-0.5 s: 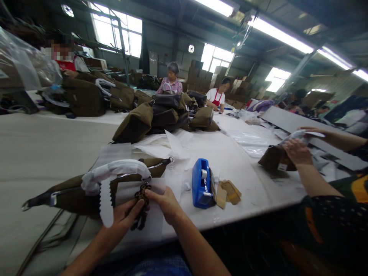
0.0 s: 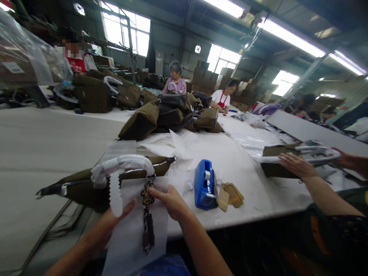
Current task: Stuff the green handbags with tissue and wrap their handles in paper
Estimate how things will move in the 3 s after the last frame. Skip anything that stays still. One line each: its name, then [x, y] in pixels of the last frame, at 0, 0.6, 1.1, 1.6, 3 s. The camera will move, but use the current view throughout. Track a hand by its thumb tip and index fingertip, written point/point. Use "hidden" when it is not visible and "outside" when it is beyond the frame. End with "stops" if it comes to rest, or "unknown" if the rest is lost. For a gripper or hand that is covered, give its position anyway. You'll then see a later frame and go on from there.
white tissue paper sheet: [138, 224] [143, 217] [137, 208] [141, 199] [130, 222]
leopard-print bag charm: [148, 201] [147, 195] [143, 188] hidden hidden
left hand: [135, 196]/[141, 192] [146, 192]/[143, 187] [145, 193]/[143, 183] [139, 196]/[141, 180] [146, 197]/[146, 193]
right hand: [148, 190]/[145, 185] [165, 190]/[161, 195] [142, 198]/[151, 197] [145, 187]/[148, 194] [144, 188]/[147, 196]

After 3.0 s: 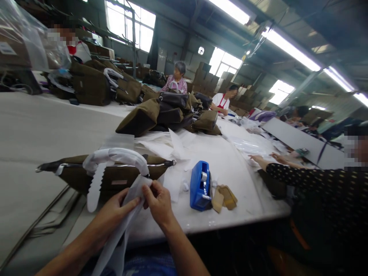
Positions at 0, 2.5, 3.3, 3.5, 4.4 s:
white tissue paper sheet: [125, 221] [123, 214] [131, 206] [133, 204] [134, 204]
right hand: [142, 186]/[143, 195] [140, 181]/[143, 187] unknown

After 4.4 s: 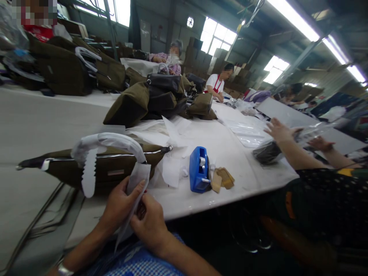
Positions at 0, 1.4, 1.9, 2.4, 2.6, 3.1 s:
white tissue paper sheet: [134, 195] hidden hidden [126, 198] [121, 200] [118, 203]
right hand: [129, 215]/[133, 208] [207, 170]/[203, 173] [207, 185]/[204, 191] [183, 194]/[180, 200] [130, 211]/[134, 217] [123, 206]/[133, 209]

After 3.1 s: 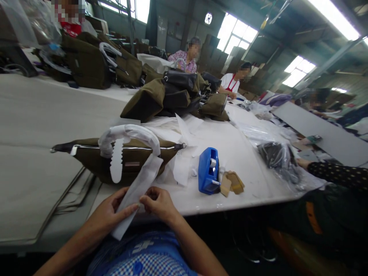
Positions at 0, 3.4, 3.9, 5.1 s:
olive green handbag: [122, 159] [122, 159] [130, 172] [128, 174]
white tissue paper sheet: [137, 193] [166, 169] stops
brown cardboard hang tag: [225, 186] [152, 200] [149, 173] [146, 182]
right hand: [137, 196]/[145, 201] [153, 182]/[149, 178] [144, 157]/[138, 155] [141, 170]/[144, 173]

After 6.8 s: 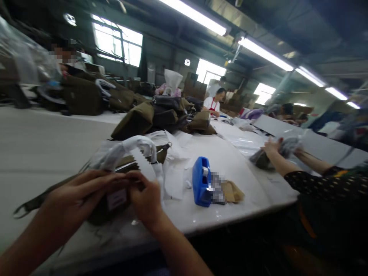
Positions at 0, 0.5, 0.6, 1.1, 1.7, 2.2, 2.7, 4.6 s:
olive green handbag: [109, 184] [102, 190] [100, 190] [100, 191] [101, 191] [99, 192] [100, 191] [114, 189]
brown cardboard hang tag: [117, 197] [116, 199] [116, 199] [116, 199] [117, 198] [116, 199] [117, 199] [101, 200]
left hand: [110, 190]/[115, 178] [108, 189]/[114, 181] [109, 189]/[113, 179] [108, 188]/[112, 177] [107, 188]/[110, 179] [107, 190]/[111, 180] [109, 189]/[113, 181] [85, 181]/[56, 165]
right hand: [124, 182]/[120, 178] [124, 184]/[118, 181] [124, 185]/[116, 182] [124, 184]/[111, 187] [125, 184]/[117, 183] [124, 183]/[111, 186] [126, 183]/[112, 186] [133, 164]/[125, 153]

